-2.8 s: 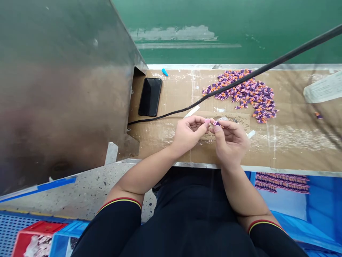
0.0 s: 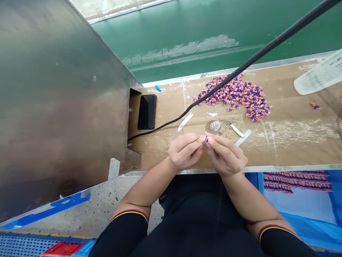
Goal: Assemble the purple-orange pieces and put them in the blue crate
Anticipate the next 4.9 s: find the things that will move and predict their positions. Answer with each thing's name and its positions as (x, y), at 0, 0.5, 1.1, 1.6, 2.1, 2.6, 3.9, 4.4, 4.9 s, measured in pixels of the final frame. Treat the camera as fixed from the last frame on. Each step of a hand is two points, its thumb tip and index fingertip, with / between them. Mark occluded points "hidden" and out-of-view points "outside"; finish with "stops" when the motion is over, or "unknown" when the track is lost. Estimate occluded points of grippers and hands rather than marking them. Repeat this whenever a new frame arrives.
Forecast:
purple-orange toy piece: (207, 139) (204, 137) (202, 137) (201, 135) (204, 134) (208, 131) (263, 140) (309, 194) (300, 193)
small pink toy part: (205, 138) (202, 136) (200, 135) (200, 134) (203, 133) (207, 129) (260, 140) hidden hidden
left hand: (204, 144)/(207, 142) (200, 138)/(203, 136) (199, 138)/(201, 138) (199, 136)/(200, 136) (202, 140)/(204, 133) (205, 144)/(210, 128) (198, 133)/(202, 123) (196, 131)/(200, 120) (201, 132)/(201, 127)
right hand: (205, 144)/(209, 141) (203, 140)/(203, 137) (200, 141)/(201, 137) (201, 138)/(199, 134) (205, 137)/(203, 133) (208, 133)/(207, 132) (259, 140)/(257, 134) (306, 190)/(306, 193) (291, 187)/(295, 193)

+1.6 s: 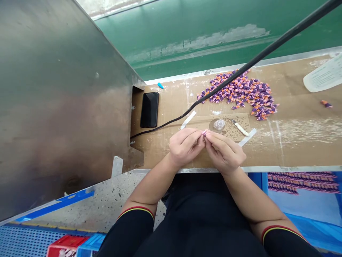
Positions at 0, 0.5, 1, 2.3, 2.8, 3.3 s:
purple-orange toy piece: (205, 134) (208, 133) (212, 129) (269, 139) (315, 196) (306, 194)
small pink toy part: (204, 133) (207, 132) (211, 128) (265, 140) hidden hidden
left hand: (202, 135)/(204, 135) (206, 139)/(208, 131) (209, 143)/(214, 127) (202, 132)/(206, 121) (200, 130)/(204, 119) (204, 131)/(204, 125)
right hand: (205, 137)/(203, 133) (209, 135)/(207, 132) (212, 132)/(211, 130) (264, 140)/(263, 133) (313, 191)/(313, 194) (296, 188)/(300, 194)

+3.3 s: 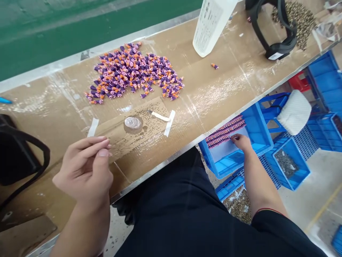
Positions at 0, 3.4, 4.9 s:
purple-orange toy piece: hidden (128, 117) (112, 130)
left hand: (109, 148)/(105, 141) outside (93, 142)/(114, 135)
right hand: (228, 137)/(231, 140) (128, 118)/(125, 117) (111, 134)/(109, 129)

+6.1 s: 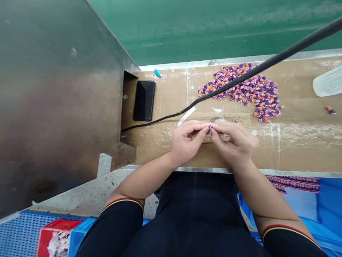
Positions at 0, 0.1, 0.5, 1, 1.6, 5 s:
purple-orange toy piece: (211, 127) (211, 127) (214, 124) (215, 124) (268, 144) hidden
small pink toy part: (209, 126) (209, 127) (211, 124) (212, 123) (265, 144) hidden
left hand: (211, 128)/(213, 127) (212, 128)/(213, 128) (213, 135)/(216, 123) (215, 137)/(216, 123) (217, 143)/(218, 130) unknown
right hand: (211, 128)/(208, 129) (212, 128)/(207, 129) (214, 127)/(211, 126) (215, 125)/(210, 125) (273, 145)/(266, 148) (240, 99)/(241, 99)

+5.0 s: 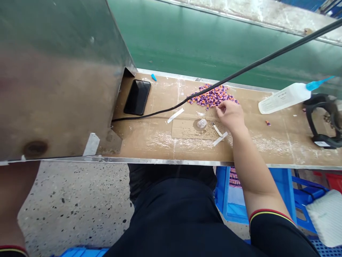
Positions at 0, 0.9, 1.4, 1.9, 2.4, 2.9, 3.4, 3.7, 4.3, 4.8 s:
purple-orange toy piece: hidden (204, 123) (210, 118) (197, 115) (199, 117) (197, 119) (196, 120) (196, 121) (198, 119) (198, 120)
small pink toy part: hidden hidden (199, 119) (191, 114) (194, 119) (194, 116) (194, 120) (194, 120) (197, 118) (197, 119)
right hand: (217, 109)/(217, 109) (205, 122)/(205, 123) (211, 118)/(212, 119) (198, 116)/(197, 115) (201, 118)/(199, 116) (196, 122)/(194, 119) (195, 122)/(193, 122) (196, 122)/(194, 122) (197, 121)/(196, 119) (198, 120)/(195, 120)

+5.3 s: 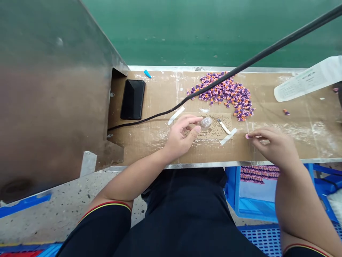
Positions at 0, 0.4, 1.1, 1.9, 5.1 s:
purple-orange toy piece: (249, 136) (244, 139) (271, 183) (268, 182) hidden
left hand: (200, 128)/(204, 120) (199, 126)/(202, 121) (201, 128)/(205, 124) (200, 126)/(203, 125) (230, 158)/(232, 160)
right hand: (249, 135)/(246, 138) (242, 140)/(241, 135) (268, 178)/(268, 184) (262, 178)/(265, 181) (238, 172)/(236, 175)

